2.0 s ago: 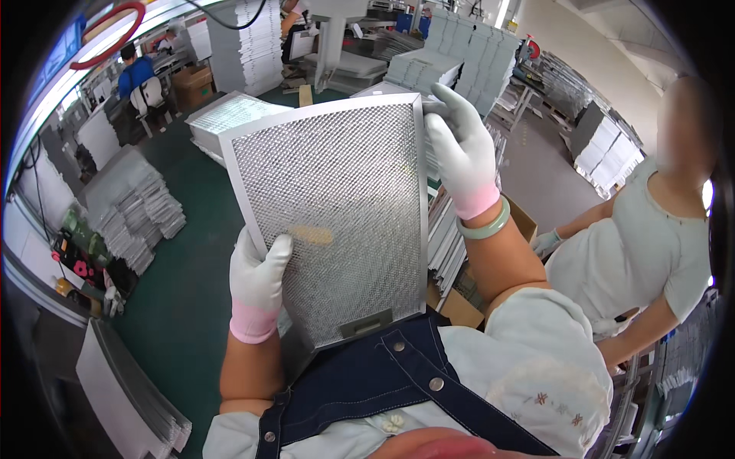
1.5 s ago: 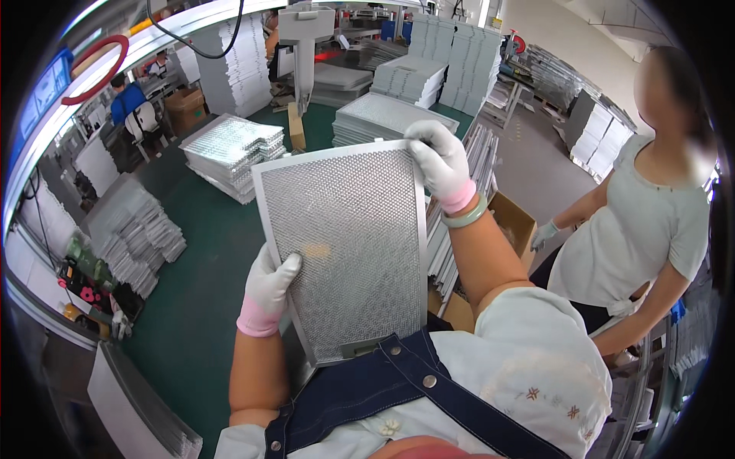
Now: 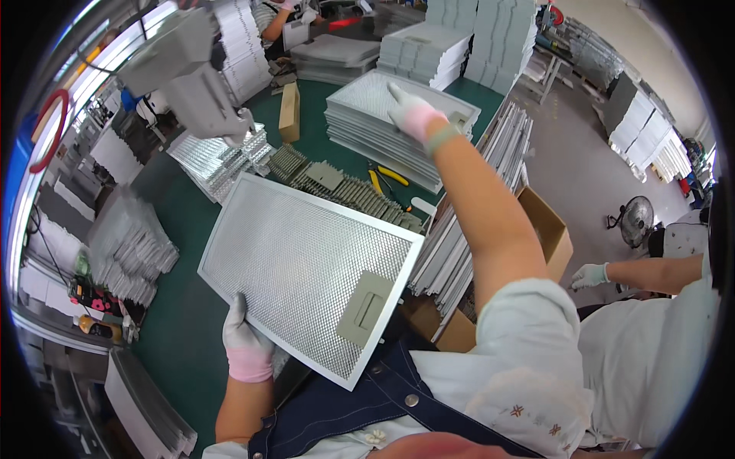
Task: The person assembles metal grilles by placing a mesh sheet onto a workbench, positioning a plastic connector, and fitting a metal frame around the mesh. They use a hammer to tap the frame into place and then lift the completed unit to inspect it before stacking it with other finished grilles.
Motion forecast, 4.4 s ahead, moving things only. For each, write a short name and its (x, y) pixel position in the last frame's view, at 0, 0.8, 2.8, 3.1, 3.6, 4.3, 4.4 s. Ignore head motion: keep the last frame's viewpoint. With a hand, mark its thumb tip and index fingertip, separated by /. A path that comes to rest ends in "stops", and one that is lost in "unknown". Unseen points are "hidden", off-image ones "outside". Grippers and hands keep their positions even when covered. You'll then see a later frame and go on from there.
framed metal mesh grille: (310, 273) (414, 89) (398, 104) stops
fine notched mesh sheet: (136, 407) (136, 407) (136, 407) (136, 407) (139, 421) (186, 340) (248, 331)
left hand: (237, 295)/(250, 277) (360, 289)/(360, 261) (168, 401)/(157, 390) outside outside (233, 404)/(214, 393) (266, 398)/(244, 390)
right hand: (399, 108)/(391, 81) (478, 98)/(473, 96) (392, 120)/(395, 111) (308, 307)/(301, 289) (318, 293)/(312, 277) (312, 310)/(314, 296) (313, 311)/(314, 297)

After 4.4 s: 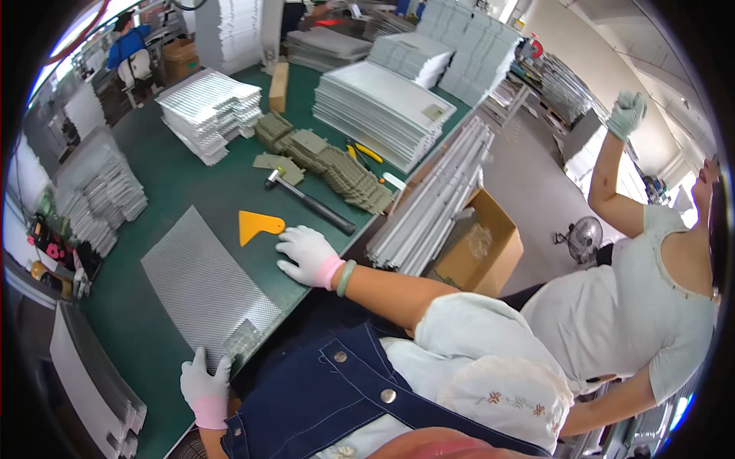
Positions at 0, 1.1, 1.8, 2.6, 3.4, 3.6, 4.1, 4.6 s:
shiny notched mesh sheet: (90, 166) (90, 166) (81, 163) (69, 186) (163, 305) (157, 291) (154, 303) (150, 287)
left hand: (224, 361)/(199, 353) (205, 326)/(191, 303) (58, 188)/(52, 207) (39, 261)/(22, 235) (158, 373)/(149, 355) (158, 370)/(148, 353) (149, 371)/(138, 352) (136, 339)/(133, 325)
right hand: (282, 265)/(284, 252) (272, 300)/(258, 284) (276, 310)/(270, 285) (266, 307)/(258, 281) (396, 233)/(416, 215) (394, 251)/(414, 236) (416, 254)/(411, 264) (590, 206)/(527, 241)

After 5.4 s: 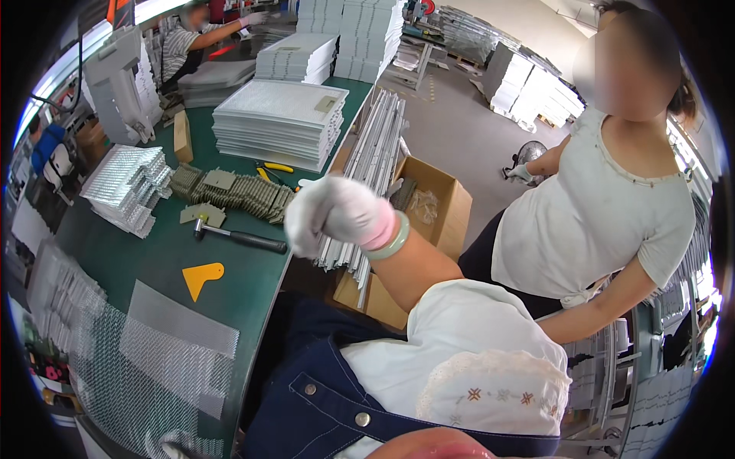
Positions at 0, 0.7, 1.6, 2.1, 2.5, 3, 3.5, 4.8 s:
shiny notched mesh sheet: (144, 384) (173, 346) (182, 348) stops
shiny notched mesh sheet: (123, 174) (123, 174) (123, 174) (123, 174) (123, 174) (123, 174) (111, 182) (96, 180)
left hand: (158, 411)/(148, 397) (185, 382)/(168, 397) (196, 382)/(179, 394) (199, 381)/(174, 375) (185, 363)/(161, 359) (198, 381)/(169, 372) (198, 383)/(179, 378) (197, 384)/(172, 376)
right hand: (343, 184)/(298, 243) (204, 330)/(205, 298) (219, 334)/(220, 306) (221, 334)/(199, 317) (222, 334)/(198, 313) (104, 229)/(112, 214) (107, 179)/(121, 154) (115, 181)/(131, 150)

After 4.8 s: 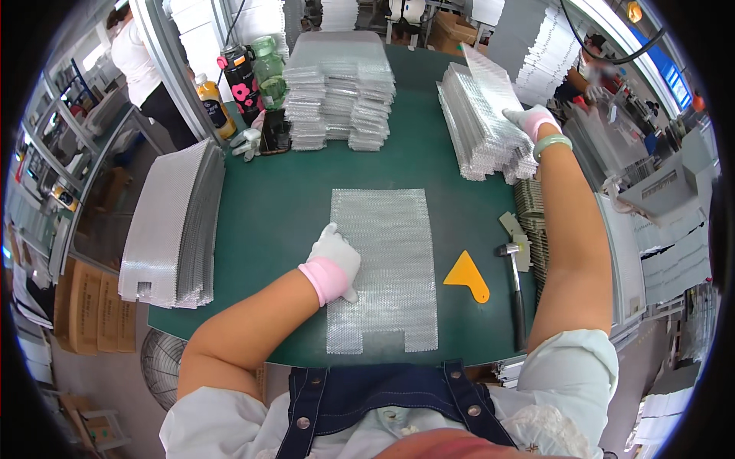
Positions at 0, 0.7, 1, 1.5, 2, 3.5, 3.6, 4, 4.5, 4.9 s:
shiny notched mesh sheet: (494, 90) (524, 125) (524, 125) (524, 125) (505, 117) (495, 111) (497, 112) (504, 107) stops
left hand: (346, 298)/(337, 261) (337, 299)/(328, 254) (330, 299)/(324, 250) (333, 298)/(330, 250) (346, 300)/(338, 250) (346, 298)/(337, 253) (346, 299)/(338, 254) (346, 301)/(338, 257) (348, 305)/(337, 254) (354, 289)/(338, 262)
right hand: (505, 115)/(533, 116) (576, 163)/(585, 156) (618, 164)/(629, 156) (581, 158)/(588, 151) (535, 154)/(555, 144) (523, 151)/(543, 151) (525, 149)/(544, 150) (543, 130)/(560, 134) (552, 123)/(569, 130) (553, 126)/(558, 109)

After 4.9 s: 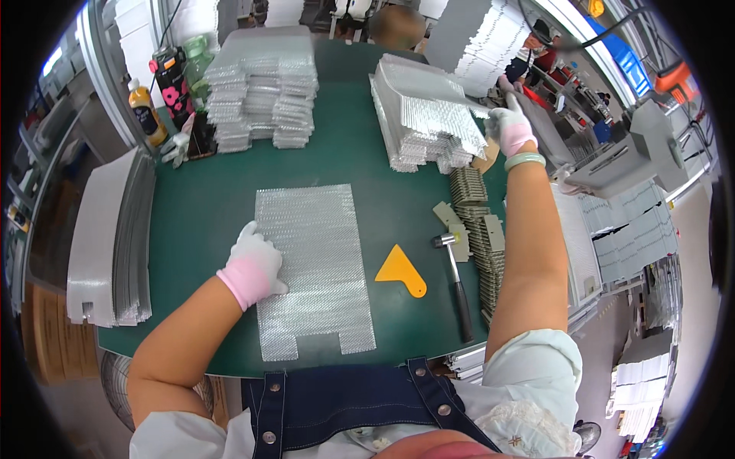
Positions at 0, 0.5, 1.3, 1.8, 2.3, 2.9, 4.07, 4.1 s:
shiny notched mesh sheet: (431, 92) (446, 38) (317, 304) (307, 293) (306, 290) (306, 301) (337, 302) (337, 302)
left hand: (284, 293)/(267, 265) (285, 285)/(265, 261) (286, 303)/(245, 275) (278, 288)/(254, 278) (271, 286)/(241, 273) (297, 339)/(288, 328) (295, 360)/(291, 351) (295, 360)/(291, 351)
right hand: (490, 111)/(497, 95) (517, 78)/(515, 65) (368, 316)/(394, 297) (356, 307)/(383, 298) (357, 305)/(382, 292) (345, 331)/(353, 324) (497, 320)/(493, 328) (498, 321)/(493, 328)

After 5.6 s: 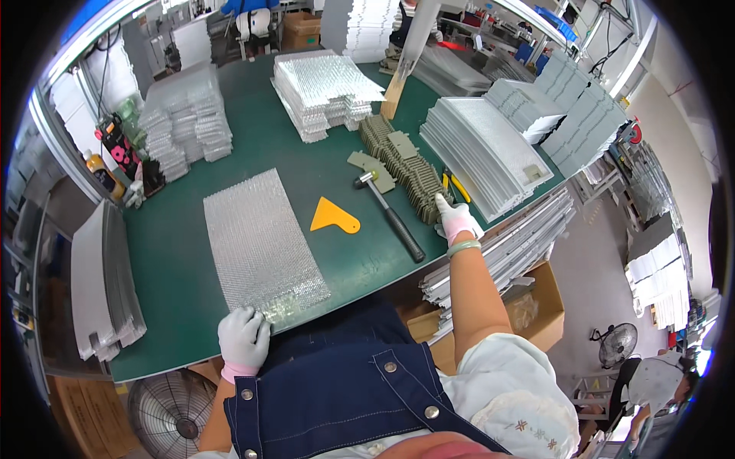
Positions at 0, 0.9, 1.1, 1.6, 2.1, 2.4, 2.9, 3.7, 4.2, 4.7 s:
shiny notched mesh sheet: (262, 247) (262, 247) (262, 247) (263, 245) (249, 274) (248, 287) (254, 292) (261, 292) stops
olive plastic connector: (436, 209) (453, 210) (427, 213) (306, 313) (327, 310) (330, 345) (313, 335) (297, 334) stops
left hand: (266, 323)/(261, 319) (269, 317)/(263, 318) (263, 325)/(256, 325) (267, 326)/(260, 324) (277, 336)/(266, 327) (270, 345)/(266, 334) (258, 347)/(278, 348) (262, 334)/(272, 328) (277, 340)/(285, 343) (274, 336)/(283, 339)
right hand: (438, 194)/(450, 208) (457, 217)/(459, 212) (426, 223)/(434, 216) (321, 329)/(318, 317) (327, 319)/(334, 309) (336, 348)/(333, 340) (323, 340)/(314, 334) (307, 339)/(299, 332) (315, 312)/(311, 316) (318, 314)/(312, 314)

